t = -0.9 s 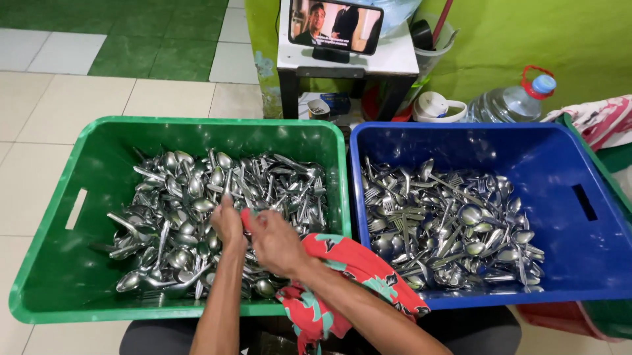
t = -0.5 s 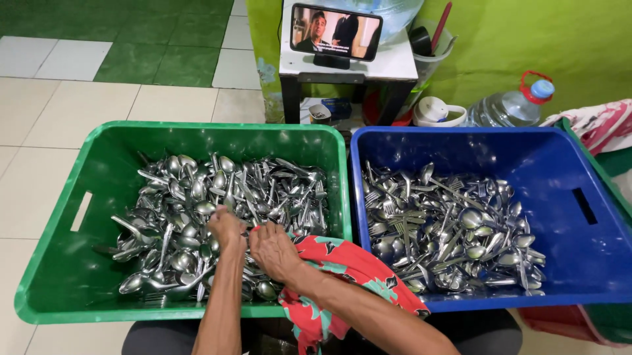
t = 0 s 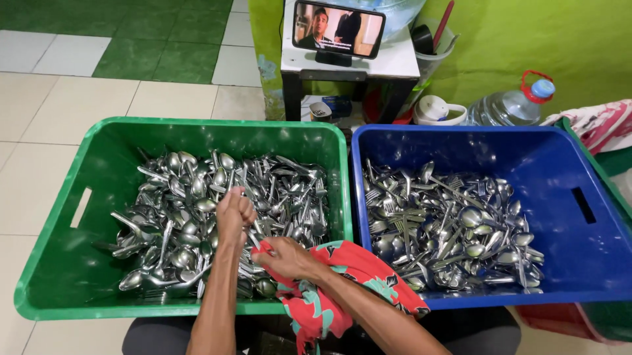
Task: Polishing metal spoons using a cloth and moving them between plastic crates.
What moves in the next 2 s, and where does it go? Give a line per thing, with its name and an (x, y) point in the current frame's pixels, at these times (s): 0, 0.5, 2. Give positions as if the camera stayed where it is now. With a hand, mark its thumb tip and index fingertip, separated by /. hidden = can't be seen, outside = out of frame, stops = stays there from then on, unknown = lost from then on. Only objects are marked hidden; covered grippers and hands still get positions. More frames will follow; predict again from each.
metal spoon: (252, 237) (250, 233) (269, 219)
left hand: (241, 194)/(250, 191) (224, 187)/(238, 189) (262, 217)/(275, 223)
right hand: (258, 258)/(268, 263) (253, 247)/(263, 263) (275, 202)/(277, 199)

